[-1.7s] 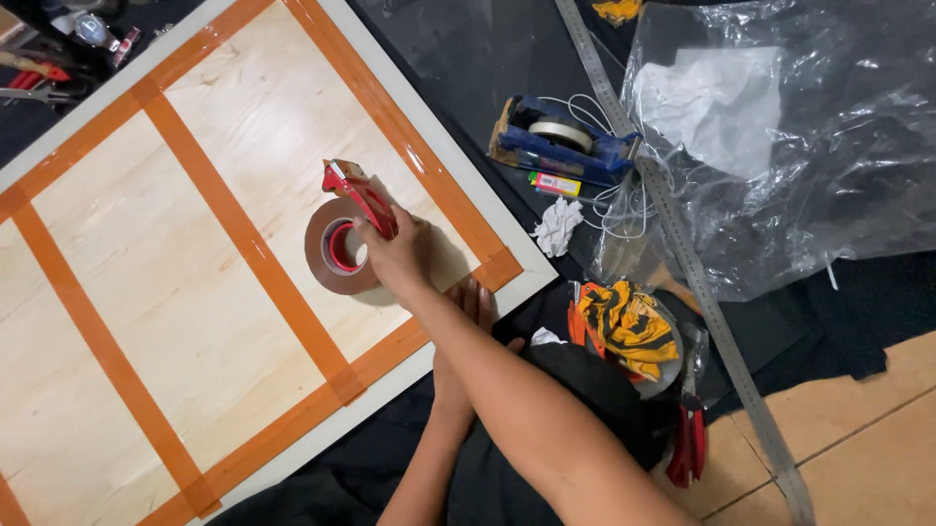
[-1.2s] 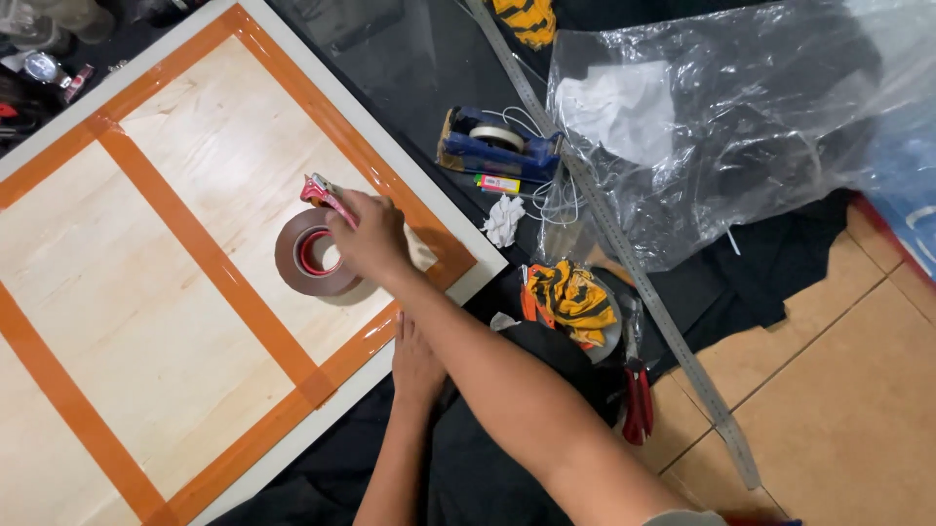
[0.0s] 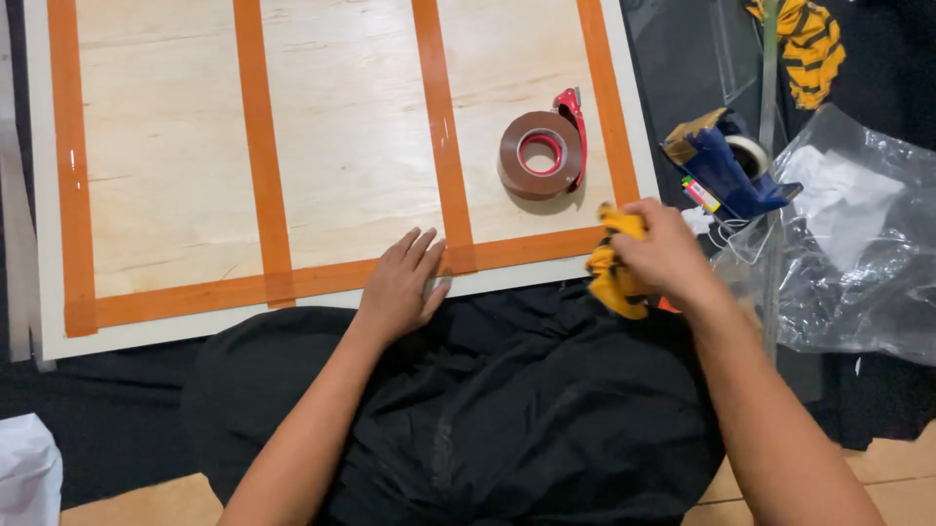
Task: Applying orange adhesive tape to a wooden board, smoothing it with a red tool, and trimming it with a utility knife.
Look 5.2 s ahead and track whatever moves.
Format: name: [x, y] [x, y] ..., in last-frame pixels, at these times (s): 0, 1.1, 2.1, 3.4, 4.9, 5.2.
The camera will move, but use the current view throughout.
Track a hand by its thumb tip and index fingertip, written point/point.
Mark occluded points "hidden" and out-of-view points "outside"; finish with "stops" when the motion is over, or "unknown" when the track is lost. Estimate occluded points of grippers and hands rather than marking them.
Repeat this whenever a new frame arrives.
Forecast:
yellow and black striped cloth: [619, 263] [584, 241] [639, 261] [558, 253] [366, 269] [408, 264]
left hand: [448, 287]/[446, 242] [470, 299]/[474, 251] [470, 299]/[474, 252] [439, 260]/[442, 225] [177, 330]/[104, 318] [170, 328]/[97, 318]
right hand: [621, 239]/[623, 213] [542, 279]/[545, 263] [644, 261]/[641, 247] [540, 267]/[549, 252] [360, 287]/[354, 272] [403, 281]/[399, 263]

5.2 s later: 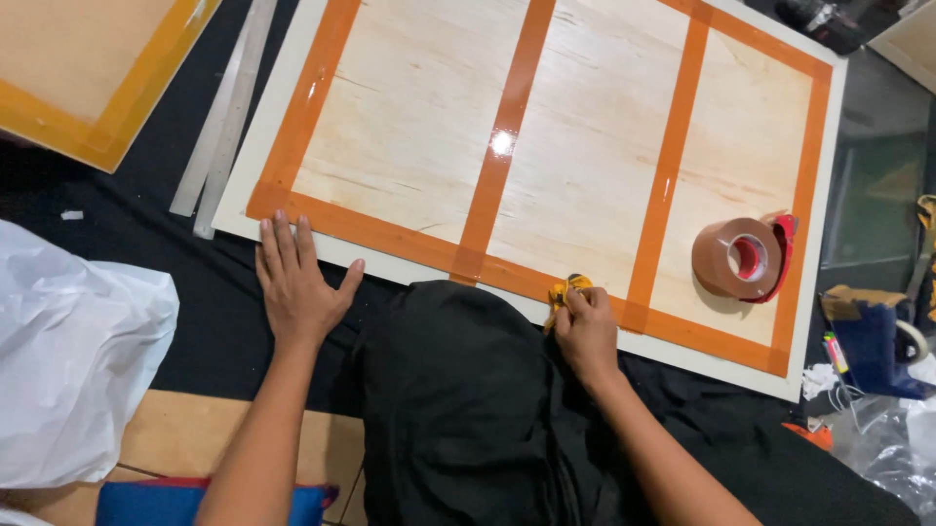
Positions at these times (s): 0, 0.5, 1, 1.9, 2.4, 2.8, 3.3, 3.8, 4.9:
yellow and black striped cloth: [569, 295] [538, 274] [348, 201] [286, 204] [306, 201] [290, 207] [286, 174] [285, 191] [309, 161]
left hand: [363, 261]/[301, 218] [354, 266]/[251, 227] [348, 267]/[253, 227] stops
right hand: [565, 310]/[566, 292] [531, 283]/[530, 271] [329, 227]/[305, 213] [273, 227]/[262, 219] [297, 200]/[267, 193] [268, 202]/[257, 198] [264, 173]/[253, 167] [268, 192]/[252, 191] [284, 183]/[267, 179]

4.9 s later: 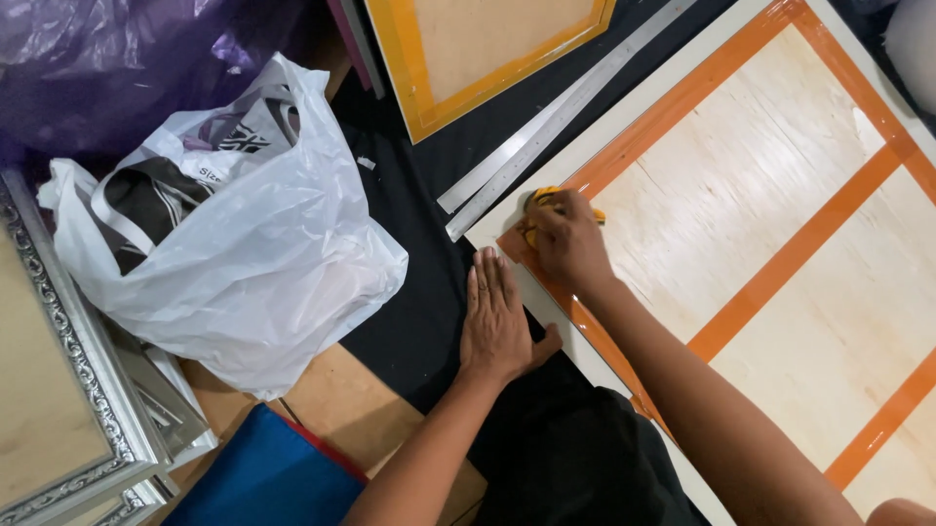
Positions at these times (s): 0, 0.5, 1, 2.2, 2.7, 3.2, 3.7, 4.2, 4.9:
yellow and black striped cloth: [550, 212] [635, 344] [736, 394] stops
left hand: [548, 330]/[502, 256] [537, 331]/[505, 257] [641, 366]/[659, 314] outside outside outside outside outside outside
right hand: [535, 230]/[523, 219] [661, 350]/[645, 329] outside outside outside outside outside outside outside

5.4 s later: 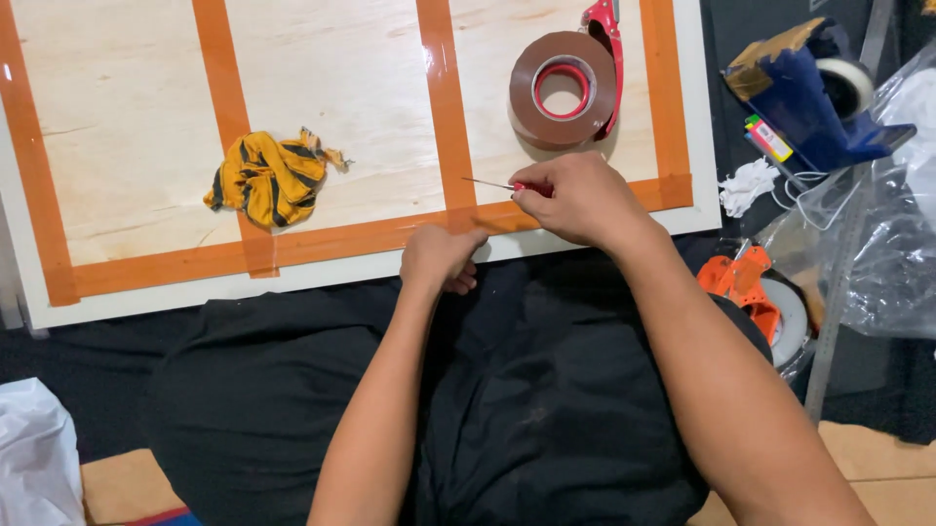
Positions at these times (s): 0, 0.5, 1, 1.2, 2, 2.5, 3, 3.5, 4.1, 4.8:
red utility knife: [526, 188] [528, 186] [519, 182] [518, 183] [513, 183] [513, 213] stops
left hand: [483, 243]/[473, 273] [473, 255]/[465, 275] [475, 241]/[468, 252] [467, 243]/[463, 254] [425, 257]/[422, 262] [469, 258]/[450, 271] [472, 246]/[440, 256] [464, 243]/[445, 263] stops
right hand: [523, 196]/[511, 184] [521, 194]/[509, 182] [514, 191]/[503, 181] [514, 191]/[502, 181] [511, 195]/[501, 186] [510, 219]/[509, 223] stops

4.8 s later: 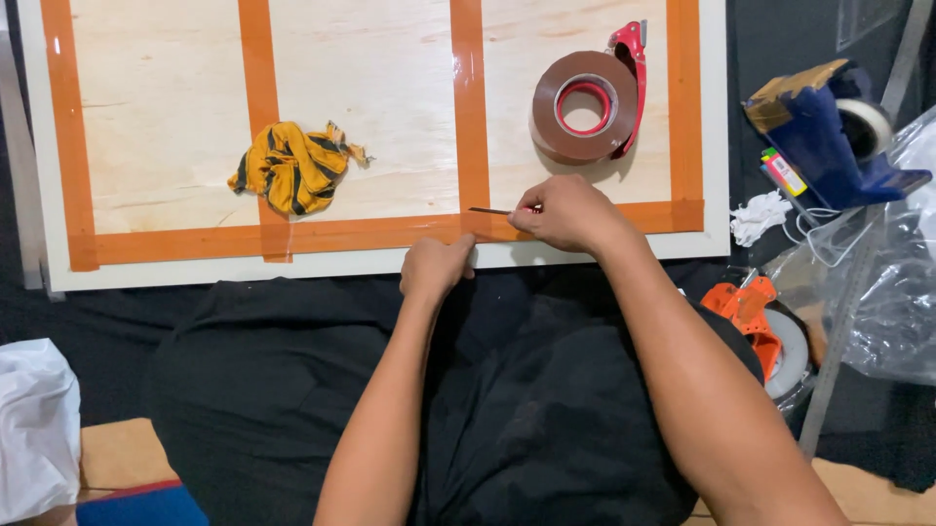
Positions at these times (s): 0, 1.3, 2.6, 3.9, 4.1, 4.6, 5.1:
red utility knife: [526, 212] [531, 192] [544, 198] [319, 377] [404, 299] [431, 248] [420, 318]
left hand: [474, 241]/[461, 264] [476, 237]/[437, 224] [303, 275]/[306, 261] outside [1, 477]/[15, 464] [63, 416]/[62, 401] [112, 402]/[107, 401]
right hand: [522, 216]/[520, 223] [517, 200]/[528, 211] [531, 213]/[529, 198] [320, 410]/[316, 368] [399, 320]/[400, 299] [423, 266]/[432, 256] [416, 342]/[428, 343]

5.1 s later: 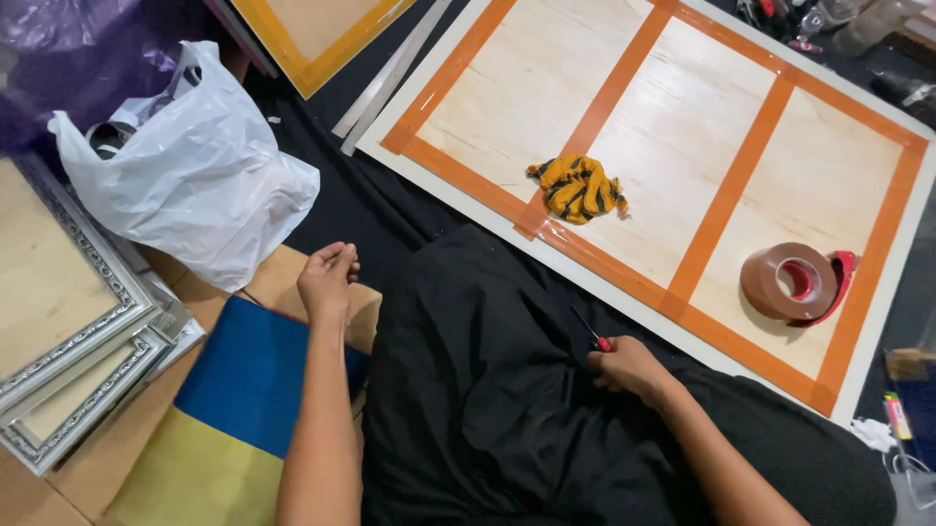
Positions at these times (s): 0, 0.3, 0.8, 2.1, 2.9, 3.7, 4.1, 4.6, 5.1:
red utility knife: [603, 343] [591, 365] [625, 346] [608, 287] [560, 243] [553, 240] [549, 233] [550, 239] [556, 241]
left hand: [351, 248]/[343, 244] [327, 256]/[327, 256] [329, 270]/[326, 279] [489, 184]/[478, 184] [523, 226]/[510, 245] stops
right hand: [588, 359]/[591, 366] [584, 392]/[586, 387] [604, 358]/[605, 352] [602, 297]/[602, 280] [562, 251]/[553, 231] [561, 247]/[549, 236] [559, 246]/[546, 233] [558, 247]/[546, 237] [567, 245]/[558, 243]

